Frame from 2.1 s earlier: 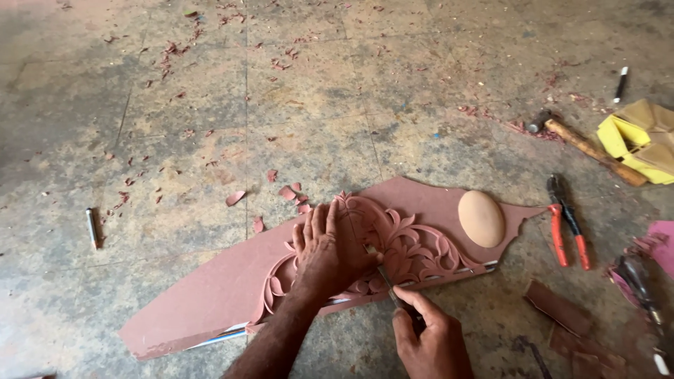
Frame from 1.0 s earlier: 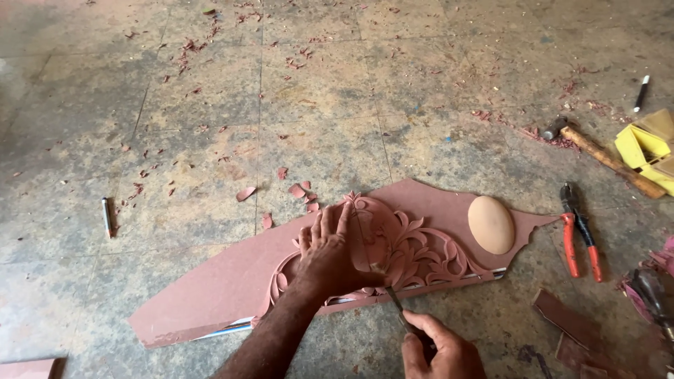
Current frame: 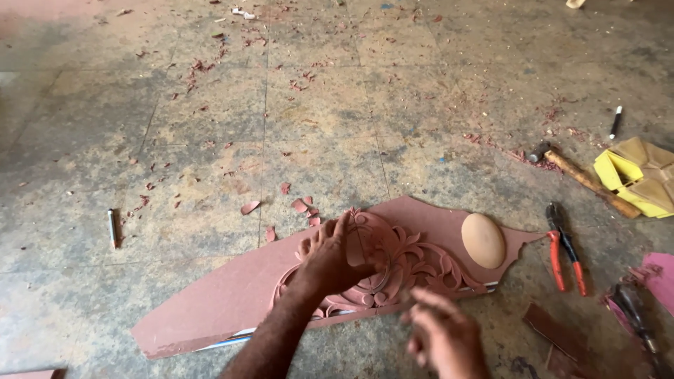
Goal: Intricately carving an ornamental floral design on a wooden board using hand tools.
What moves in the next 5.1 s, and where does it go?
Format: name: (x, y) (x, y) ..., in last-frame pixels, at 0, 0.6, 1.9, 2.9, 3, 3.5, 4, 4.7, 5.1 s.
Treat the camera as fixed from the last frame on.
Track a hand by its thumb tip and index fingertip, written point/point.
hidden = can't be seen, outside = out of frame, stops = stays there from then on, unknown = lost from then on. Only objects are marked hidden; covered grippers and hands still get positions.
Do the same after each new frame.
wood-handled chisel: (405, 298) (424, 271) (330, 218) (333, 215) (330, 213) (340, 216) (342, 217) (348, 222) (352, 222)
dark wooden mallet: hidden hidden hidden (334, 136) (327, 128) (342, 139) (357, 139) (368, 136) (373, 139)
left hand: (379, 275)/(347, 214) (378, 248)/(385, 245) (350, 238)/(335, 218) (353, 238)/(342, 217) (353, 239)/(341, 214) (358, 242)/(349, 219) (359, 245)/(353, 223) (364, 248)/(360, 226) (367, 249)/(364, 228)
right hand: (414, 316)/(410, 300) (435, 275)/(430, 270) unknown

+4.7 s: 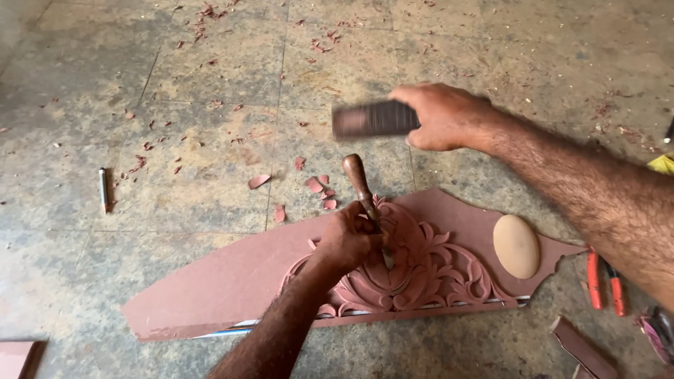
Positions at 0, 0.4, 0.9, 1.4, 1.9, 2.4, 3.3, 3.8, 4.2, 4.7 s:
wood-handled chisel: (370, 210) (374, 210) (378, 217) (373, 226) (353, 213) (353, 213) (356, 215) (363, 221) stops
dark wooden mallet: (405, 117) (411, 120) (425, 131) (419, 136) (372, 115) (332, 132) (350, 127) (361, 143) (372, 134) (390, 147)
left hand: (385, 240)/(381, 215) (389, 242)/(387, 218) (392, 249)/(392, 228) (390, 260)/(384, 234) (377, 241)/(361, 221) (379, 240)/(366, 221) (378, 243)/(368, 219) (385, 246)/(374, 228) (383, 251)/(377, 219) (385, 258)/(380, 230)
right hand: (421, 141)/(400, 115) (421, 149)/(403, 116) (432, 155)/(412, 120) (425, 166)/(403, 119) (380, 143)/(361, 104) (358, 152)/(326, 134) (368, 155)/(336, 127) (377, 162)/(348, 140) (388, 160)/(363, 134) (406, 172)/(371, 130)

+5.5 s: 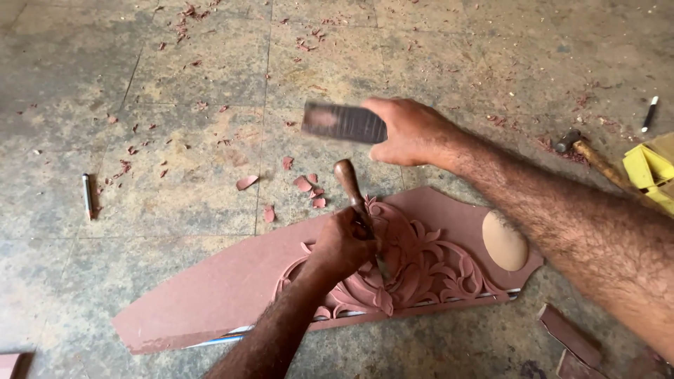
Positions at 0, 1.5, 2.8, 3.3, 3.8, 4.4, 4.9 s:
wood-handled chisel: (363, 216) (407, 261) (457, 284) (432, 314) (404, 329) (402, 348) (402, 344)
dark wooden mallet: (377, 127) (614, 275) stops
left hand: (379, 246)/(371, 227) (372, 279)/(378, 269) unknown
right hand: (388, 159)/(363, 128) (602, 257)/(616, 269) (450, 305)/(451, 302) (437, 329)/(432, 313) (411, 350)/(412, 322) (413, 361)/(410, 347) (405, 364)/(406, 338)

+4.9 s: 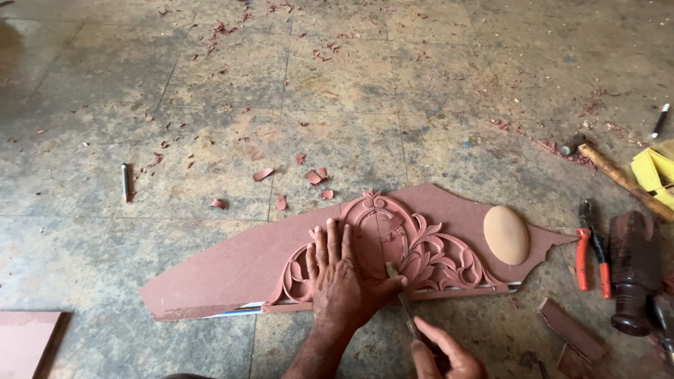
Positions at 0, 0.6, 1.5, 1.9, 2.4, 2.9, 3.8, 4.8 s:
wood-handled chisel: (413, 327) (411, 336) (449, 296) (420, 321) (417, 305) (414, 328) (455, 301) (418, 318)
left hand: (408, 288)/(341, 223) (406, 282)/(341, 220) (401, 284)/(380, 243) (398, 307)/(371, 302) (413, 274)/(350, 211) (410, 278)/(346, 210) (396, 271)/(379, 233) (407, 276)/(354, 204)
right hand: (416, 347)/(417, 322) (414, 345)/(416, 331) (445, 313)/(454, 294) (424, 336)/(425, 318) (419, 319)/(421, 303) (421, 347)/(415, 327) (458, 317)/(465, 301) (420, 331)/(419, 316)

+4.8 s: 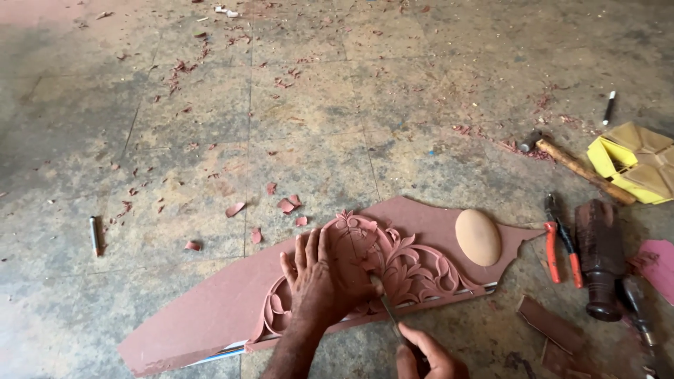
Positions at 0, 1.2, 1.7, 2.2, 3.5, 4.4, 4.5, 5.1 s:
wood-handled chisel: (399, 330) (404, 311) (413, 298) (418, 289) (401, 324) (404, 327) (399, 320) (432, 300)
left hand: (381, 291)/(323, 224) (375, 279)/(336, 226) (383, 306)/(382, 278) (391, 377)/(388, 342) (386, 288)/(312, 232) (383, 286)/(315, 232) (384, 283)/(318, 233) (377, 276)/(351, 232)
right hand: (402, 343)/(400, 328) (404, 328)/(408, 309) (419, 311)/(419, 294) (425, 303)/(427, 284) (406, 341)/(405, 318) (407, 341)/(407, 320) (401, 334)/(403, 311) (431, 316)/(434, 298)

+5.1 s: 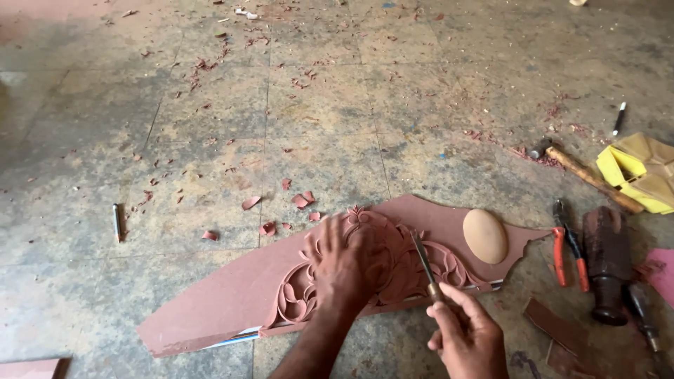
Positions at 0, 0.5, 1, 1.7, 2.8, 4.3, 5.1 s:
wood-handled chisel: (435, 292) (407, 319) (405, 316) (434, 276) (403, 311) (412, 305) (400, 314)
left hand: (382, 267)/(358, 225) (377, 251)/(325, 199) (394, 273)/(340, 206) (388, 260)/(362, 217) (393, 272)/(344, 204) (337, 226)/(339, 209) (390, 275)/(342, 207)
right hand: (433, 306)/(437, 290) (412, 333)/(412, 315) (412, 331)/(410, 312) (432, 295)/(435, 272) (407, 327)/(408, 307) (415, 321)/(416, 302) (404, 326)/(405, 310)

